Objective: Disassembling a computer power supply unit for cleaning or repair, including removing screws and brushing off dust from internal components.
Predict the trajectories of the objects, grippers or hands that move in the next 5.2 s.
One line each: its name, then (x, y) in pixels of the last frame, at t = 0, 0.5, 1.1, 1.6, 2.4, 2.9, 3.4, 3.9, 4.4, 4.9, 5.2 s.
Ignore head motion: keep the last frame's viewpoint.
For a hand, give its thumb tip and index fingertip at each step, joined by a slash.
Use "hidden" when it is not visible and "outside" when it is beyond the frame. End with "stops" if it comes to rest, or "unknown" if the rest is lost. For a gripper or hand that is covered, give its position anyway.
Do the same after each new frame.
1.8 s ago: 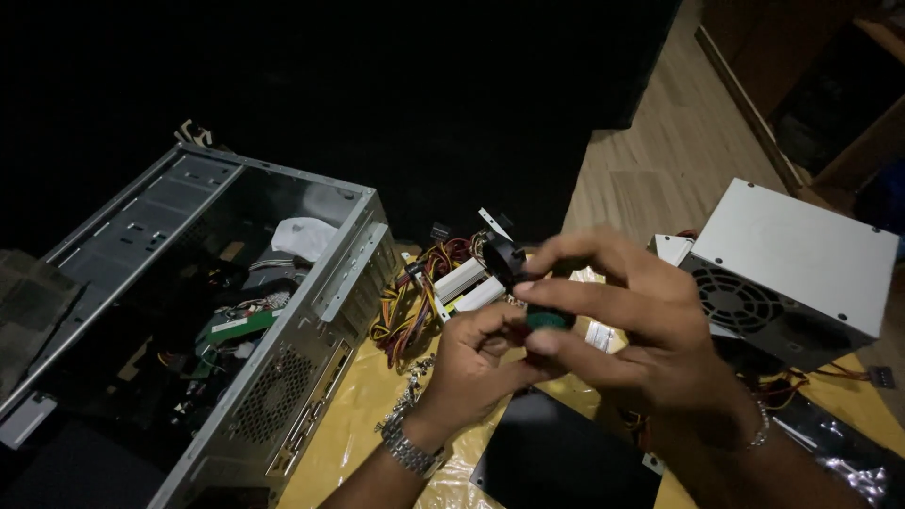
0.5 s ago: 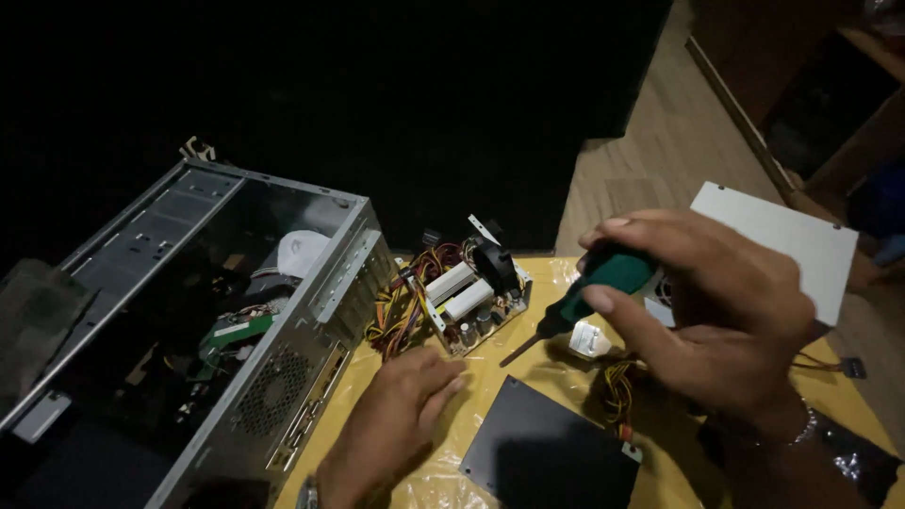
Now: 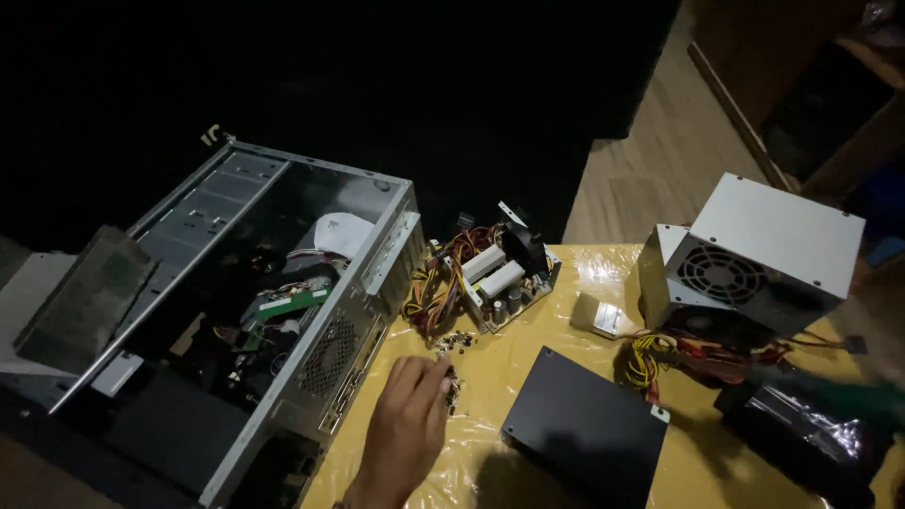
black metal power supply cover: (587, 424) (587, 424) (566, 429) (558, 435) (527, 334) (500, 305) (480, 295) (476, 290) (484, 319) (450, 296) (448, 288)
black power supply base with circuit board: (559, 472) (559, 472) (549, 493) (547, 447) (542, 353) stops
wooden paintbrush with red tip: (619, 324) (619, 324) (619, 324) (619, 324) (610, 326) (604, 327) (633, 267) (599, 242) (530, 294) (514, 329) (517, 356)
left hand: (446, 384)/(453, 356) (579, 481)/(487, 377) (595, 496)/(489, 410) unknown

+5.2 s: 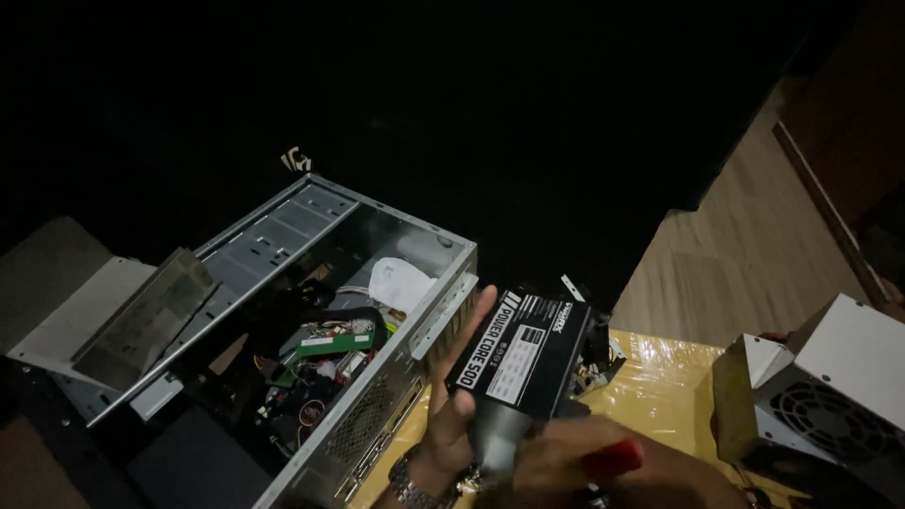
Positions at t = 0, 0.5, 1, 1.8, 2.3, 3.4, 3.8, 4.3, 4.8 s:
black metal power supply cover: (516, 375) (518, 374) (514, 377) (531, 416) (549, 434) (537, 412) (594, 241) (534, 308) (565, 336)
wooden paintbrush with red tip: (583, 468) (568, 442) (576, 467) (610, 412) (605, 417) (716, 415) (718, 322) (594, 376) (577, 465)
left hand: (468, 397)/(496, 290) (453, 411)/(476, 296) (455, 402)/(492, 300) (472, 329)/(573, 337) (498, 345)/(530, 351) (472, 329)/(578, 354) (491, 415)/(532, 304) (460, 390)/(466, 334) (472, 379)/(508, 338)
right hand: (559, 457)/(534, 451) (559, 424)/(543, 444) (542, 469)/(539, 473) (569, 421)/(551, 405) (574, 427)/(554, 396) (648, 424)/(626, 390) (656, 322)/(636, 315) (568, 397)/(564, 381) (563, 468)/(556, 447)

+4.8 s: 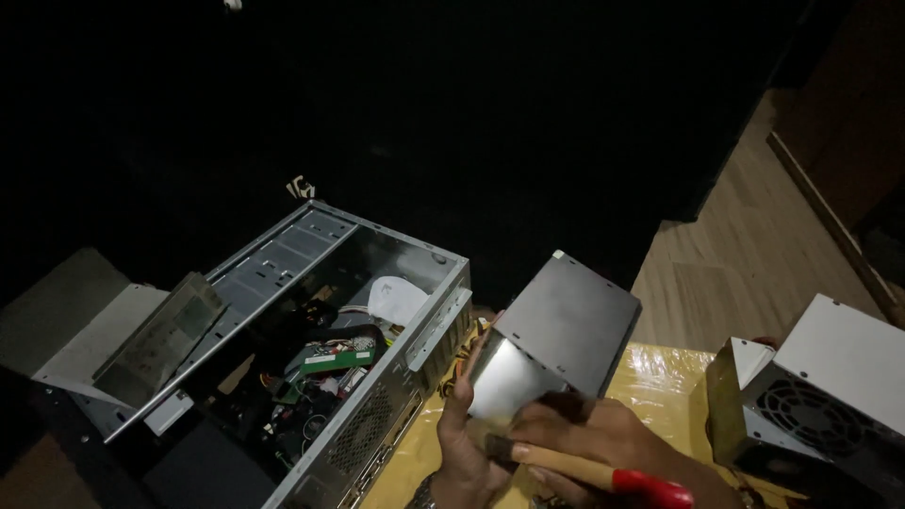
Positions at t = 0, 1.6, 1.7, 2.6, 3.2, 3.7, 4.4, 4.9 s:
black metal power supply cover: (552, 339) (571, 351) (580, 364) (530, 360) (518, 351) (526, 348) (519, 362) (539, 372)
wooden paintbrush with red tip: (568, 464) (557, 455) (565, 447) (664, 353) (611, 351) (566, 418) (635, 347) (611, 350)
left hand: (464, 382)/(500, 345) (457, 369)/(510, 318) (464, 372)/(522, 333) (463, 340)/(544, 328) (446, 359)/(510, 340) (492, 393)/(535, 369) (478, 399)/(524, 328) (504, 415)/(542, 363)
right hand: (553, 464)/(546, 445) outside/(839, 427) unknown

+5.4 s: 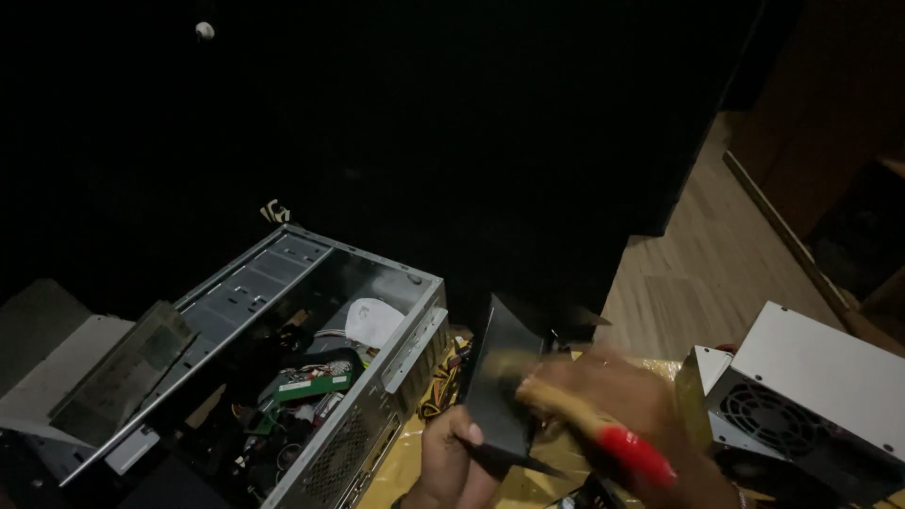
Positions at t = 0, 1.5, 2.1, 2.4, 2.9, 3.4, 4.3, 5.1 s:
black metal power supply cover: (509, 382) (532, 363) (385, 339) (280, 248) (243, 243) (243, 249) (259, 259) (254, 265)
black power supply base with circuit board: (583, 498) (583, 498) (583, 498) (583, 498) (583, 498) (583, 498) (583, 498) outside
wooden paintbrush with red tip: (573, 410) (599, 416) (621, 443) (599, 478) (575, 444) (560, 441) (605, 421) outside
left hand: (482, 424)/(516, 391) (488, 395)/(485, 330) (389, 378)/(377, 371) (317, 282)/(319, 293) (258, 261)/(265, 260) (257, 264)/(265, 272) (282, 285)/(259, 277) outside/(533, 482)
right hand: (539, 409)/(530, 395) (548, 436)/(536, 415) (597, 488)/(564, 472) outside/(562, 505) (587, 462)/(557, 468) (566, 464)/(544, 464) (607, 443)/(596, 435) outside

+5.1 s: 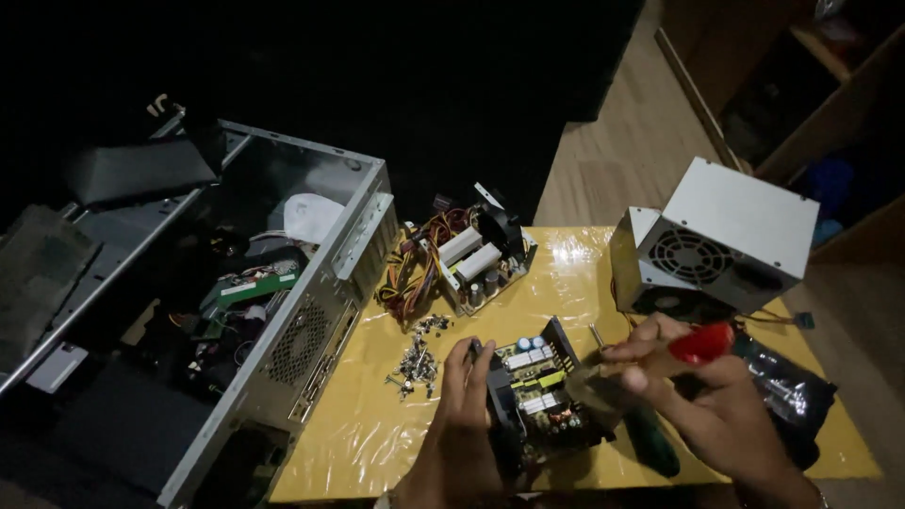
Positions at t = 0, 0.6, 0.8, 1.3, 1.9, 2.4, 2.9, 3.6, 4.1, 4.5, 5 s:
wooden paintbrush with red tip: (651, 365) (631, 471) (636, 471) (657, 442) (662, 428) (634, 436) (642, 443) (639, 433) (645, 443) (626, 439) (630, 450)
left hand: (543, 458)/(488, 339) (528, 453)/(498, 381) (554, 466)/(513, 374) (564, 476)/(582, 349) (562, 479)/(586, 346) (565, 478)/(585, 347) (566, 481)/(586, 344) (570, 477)/(585, 342) (570, 359)/(571, 348) (559, 350)/(559, 346) (562, 348)/(554, 348)
right hand: (630, 376)/(609, 363) (599, 458)/(598, 459) (599, 457)/(618, 435) (617, 429)/(610, 414) (654, 420)/(633, 392) (599, 417)/(589, 422) (602, 417)/(605, 423) (596, 414)/(605, 422) (604, 425)/(616, 439) (602, 416)/(611, 435) (598, 421)/(604, 434)

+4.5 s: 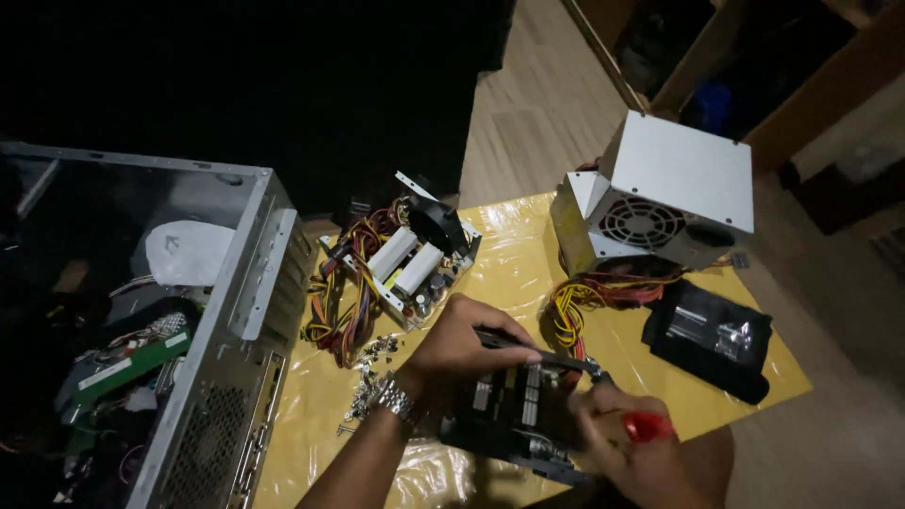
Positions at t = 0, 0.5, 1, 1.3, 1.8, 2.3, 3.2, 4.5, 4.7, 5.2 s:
black power supply base with circuit board: (515, 406) (513, 402) (523, 405) (524, 399) (528, 402) (527, 392) (514, 406) (515, 411) stops
wooden paintbrush with red tip: (612, 424) (617, 434) (619, 417) (641, 419) (654, 408) (648, 407) (555, 367) (571, 364) (593, 376) (520, 371)
left hand: (537, 359)/(533, 350) (539, 354)/(528, 353) (544, 357)/(529, 356) (544, 357)/(534, 352) (543, 358)/(545, 351) (540, 348)/(540, 336) (523, 326)/(536, 351) (528, 322)/(480, 356) (531, 324)/(475, 353) (530, 321)/(486, 359)
right hand: (584, 405)/(596, 423) (581, 412)/(588, 420) (581, 409)/(602, 427) (594, 413)/(600, 432) (612, 396)/(619, 423) (599, 397)/(598, 407) (513, 373)/(529, 391) (537, 367)/(533, 371) (565, 383)/(558, 384) (499, 386)/(514, 384)

